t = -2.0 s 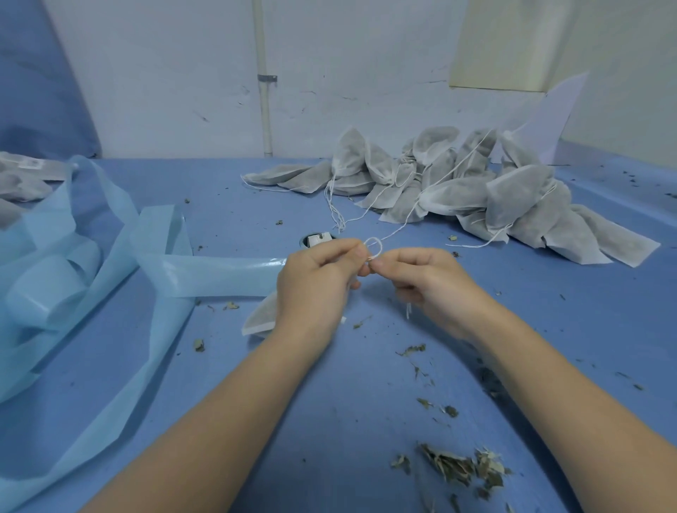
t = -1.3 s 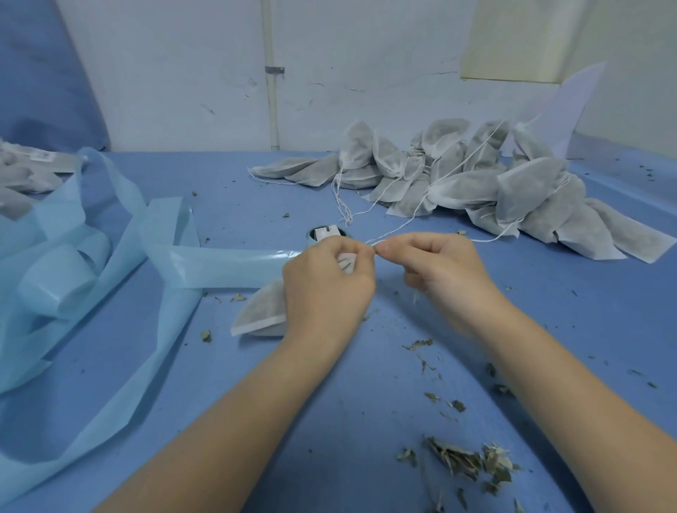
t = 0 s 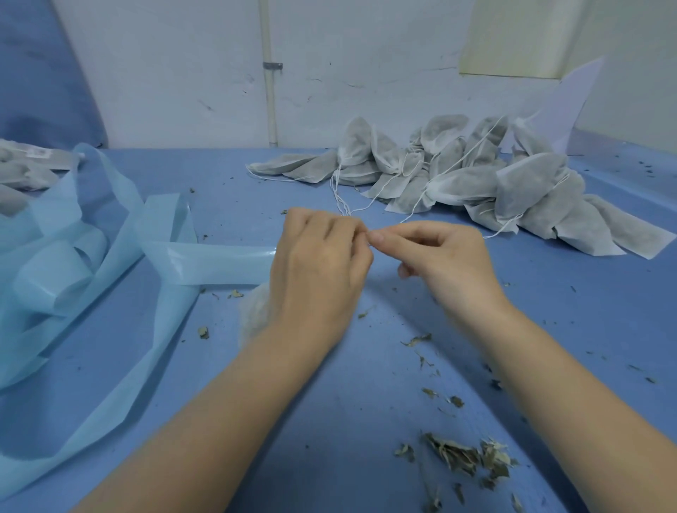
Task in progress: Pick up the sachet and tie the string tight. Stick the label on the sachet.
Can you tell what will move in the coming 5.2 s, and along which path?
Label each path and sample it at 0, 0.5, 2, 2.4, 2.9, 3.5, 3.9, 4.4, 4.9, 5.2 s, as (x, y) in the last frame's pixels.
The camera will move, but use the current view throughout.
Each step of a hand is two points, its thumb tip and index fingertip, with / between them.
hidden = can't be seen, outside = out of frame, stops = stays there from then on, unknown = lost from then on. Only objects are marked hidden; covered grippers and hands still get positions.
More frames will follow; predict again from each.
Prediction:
white drawstring sachet: (257, 310) (361, 324) (360, 256) (277, 211) (295, 213) (308, 220) (311, 223) (311, 221) (316, 211) (336, 211)
label roll with trailing blue backing strip: (320, 229) (320, 229) (320, 229) (320, 229) (326, 246) (329, 254) (332, 256) (329, 255) (342, 256) (342, 256)
white barcode label: hidden hidden hidden hidden hidden (346, 247) (348, 254) (342, 251) (347, 226) (349, 225)
left hand: (353, 231)/(355, 237) (347, 205)/(350, 208) (362, 225)/(365, 242) (258, 195)/(269, 204) (268, 186)/(269, 215) (278, 195)/(280, 224) (282, 198)/(285, 225) (285, 199)/(288, 224) (296, 192)/(298, 212) (330, 192)/(322, 213)
right hand: (370, 232)/(371, 238) (362, 223)/(374, 234) (370, 245)/(373, 240) (356, 256)/(360, 233) (313, 261)/(323, 234) (339, 263)/(343, 236) (339, 259)/(350, 243) (329, 260)/(346, 262) (335, 240)/(352, 226) (342, 227)/(359, 217)

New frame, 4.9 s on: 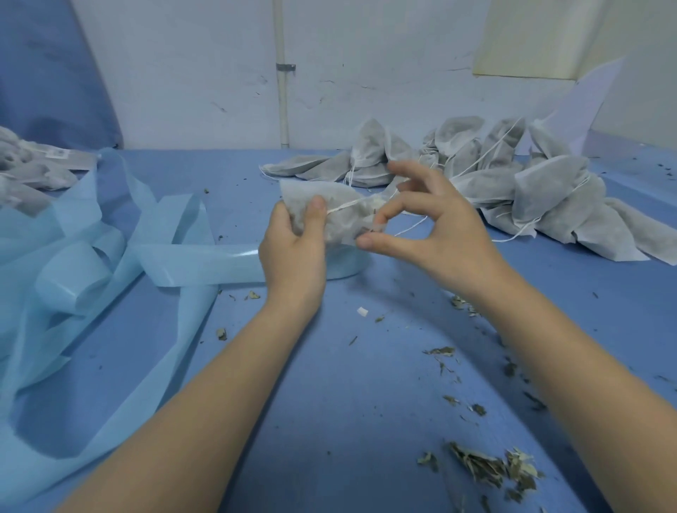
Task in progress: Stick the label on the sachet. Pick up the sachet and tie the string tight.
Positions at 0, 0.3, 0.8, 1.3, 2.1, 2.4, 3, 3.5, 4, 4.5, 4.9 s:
white drawstring sachet: (334, 213) (355, 213) (363, 215) (374, 221) (364, 235) (345, 224) hidden hidden hidden hidden hidden
white drawstring sachet: (546, 186) (546, 186) (546, 186) (546, 186) (546, 186) (546, 186) (546, 186) (546, 186) (553, 185) (496, 214) (476, 263)
white barcode label: (367, 228) (369, 228) (371, 229) (381, 229) (364, 229) (346, 216) hidden hidden hidden hidden hidden
left hand: (314, 194)/(316, 214) (349, 194)/(339, 214) (352, 208)/(355, 219) (378, 208)/(373, 218) (349, 198)/(355, 221) (331, 186)/(329, 212) (345, 177)/(350, 204) (482, 227)/(492, 221) (515, 179)/(518, 179) (461, 168)/(468, 175) (474, 229)/(449, 193)
right hand: (354, 242)/(372, 229) (361, 230)/(380, 220) (361, 232)/(380, 218) (367, 231)/(390, 176) (356, 235)/(369, 180) (357, 222)/(385, 206) (306, 111)/(291, 127) (501, 206)/(499, 194) (532, 216)/(522, 203) (534, 182)/(521, 189) (487, 205)/(505, 255)

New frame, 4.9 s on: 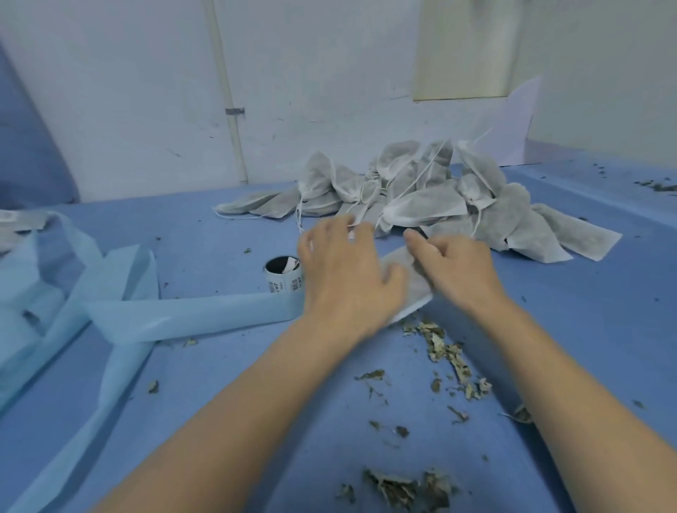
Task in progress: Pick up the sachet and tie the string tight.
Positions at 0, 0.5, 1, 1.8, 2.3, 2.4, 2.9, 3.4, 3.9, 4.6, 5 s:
white drawstring sachet: (406, 283) (304, 314) (302, 384) (312, 359) (314, 369) (315, 368) (314, 366) (303, 379) (317, 375) (324, 373) (323, 372)
left hand: (391, 254)/(370, 221) (395, 287)/(377, 231) (358, 285)/(364, 268) (338, 255)/(336, 253) (339, 258)/(341, 269) (334, 258)/(338, 272) (320, 255)/(331, 266) (338, 268)/(345, 280) (327, 259)/(337, 272) (340, 259)/(340, 253) (329, 262)/(327, 263)
right hand: (407, 229)/(431, 273) (386, 233)/(399, 268) (366, 247)/(367, 271) (364, 273)/(342, 246) (351, 282)/(310, 258) (349, 282)/(309, 261) (339, 270)/(335, 278) (343, 269)/(347, 291) (341, 271)/(336, 280) (347, 265)/(345, 271) (340, 267)/(336, 274)

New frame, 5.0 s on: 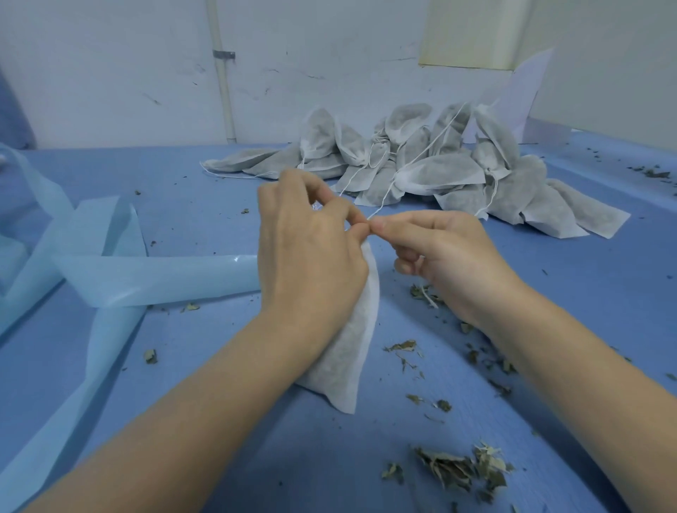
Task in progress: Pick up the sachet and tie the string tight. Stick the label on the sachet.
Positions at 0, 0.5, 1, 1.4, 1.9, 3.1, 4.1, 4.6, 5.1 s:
white drawstring sachet: (349, 341) (379, 349) (407, 345) (413, 282) (370, 245) (259, 193) (278, 208) (280, 211) (272, 212)
label roll with trailing blue backing strip: (289, 226) (289, 226) (289, 226) (289, 226) (289, 226) (289, 226) (300, 243) stops
left hand: (359, 219)/(356, 221) (377, 212)/(382, 226) (342, 193)/(355, 201) (428, 237)/(422, 242) (373, 202)/(377, 217) (249, 172)/(232, 177) (259, 187)/(238, 198) (260, 188)/(237, 202) (255, 190)/(234, 206)
right hand: (371, 225)/(365, 234) (375, 211)/(378, 224) (366, 213)/(365, 218) (461, 198)/(479, 228) (387, 208)/(388, 209) (322, 256)/(318, 212) (317, 259)/(311, 231) (314, 252)/(322, 235) (309, 245)/(324, 247)

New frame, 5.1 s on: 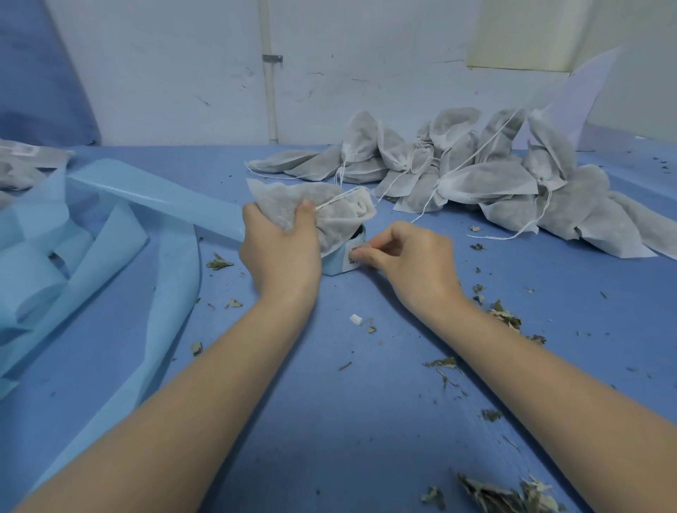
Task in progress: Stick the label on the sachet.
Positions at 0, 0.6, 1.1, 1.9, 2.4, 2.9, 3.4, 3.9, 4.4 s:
white drawstring sachet: (316, 216) (313, 215) (349, 206) (372, 222) (369, 225) (353, 231) (337, 138) hidden hidden
label roll with trailing blue backing strip: (344, 254) (338, 232) stops
white barcode label: (353, 255) (342, 274) (374, 229) (396, 226) (391, 210) (362, 214) (346, 120) hidden hidden
left hand: (302, 193)/(280, 208) (300, 192)/(277, 211) (359, 201)/(335, 197) (396, 245)/(363, 200) (399, 239)/(379, 211) (357, 195)/(342, 205) (308, 158)/(317, 192) (359, 193)/(358, 190) (520, 240)/(522, 251)
right hand: (349, 250)/(365, 254) (331, 289)/(347, 273) (366, 229)/(387, 220) (403, 190)/(383, 191) (380, 202)/(384, 180) (368, 229)/(411, 194) (344, 123)/(379, 134) (321, 122)/(303, 137) (537, 195)/(530, 187)

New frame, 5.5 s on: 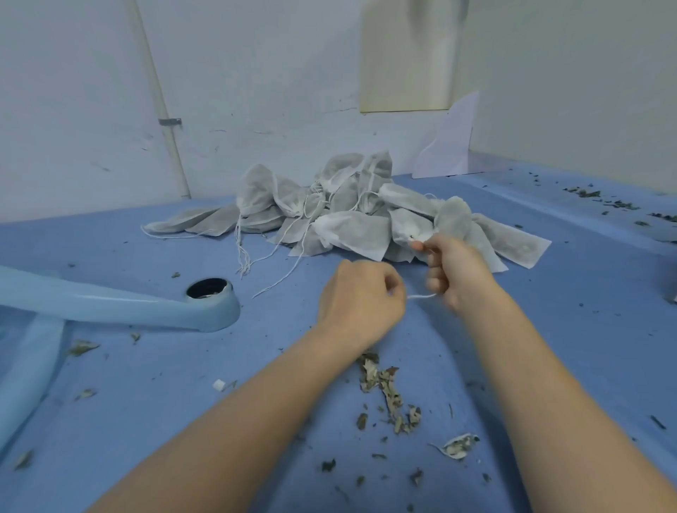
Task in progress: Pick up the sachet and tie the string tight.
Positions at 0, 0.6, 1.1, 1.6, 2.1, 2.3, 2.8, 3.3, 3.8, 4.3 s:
white drawstring sachet: hidden (368, 242) (271, 298) (164, 359) (166, 372) (164, 375) (166, 374) (161, 371) (151, 377) (151, 375)
left hand: (401, 281)/(404, 280) (371, 244)/(379, 215) (306, 260)/(281, 291) (265, 281)/(264, 295) (278, 292)/(271, 301) (268, 278)/(273, 299) (250, 282)/(265, 295) (267, 291)/(277, 303) (253, 293)/(255, 303) (253, 295)/(261, 304)
right hand: (423, 249)/(413, 250) (378, 238)/(386, 258) (328, 263)/(337, 283) (312, 270)/(305, 288) (303, 291)/(274, 264) (291, 305)/(246, 268) (273, 304)/(269, 289) (270, 304)/(272, 315) (262, 301)/(259, 307) (266, 298)/(259, 306)

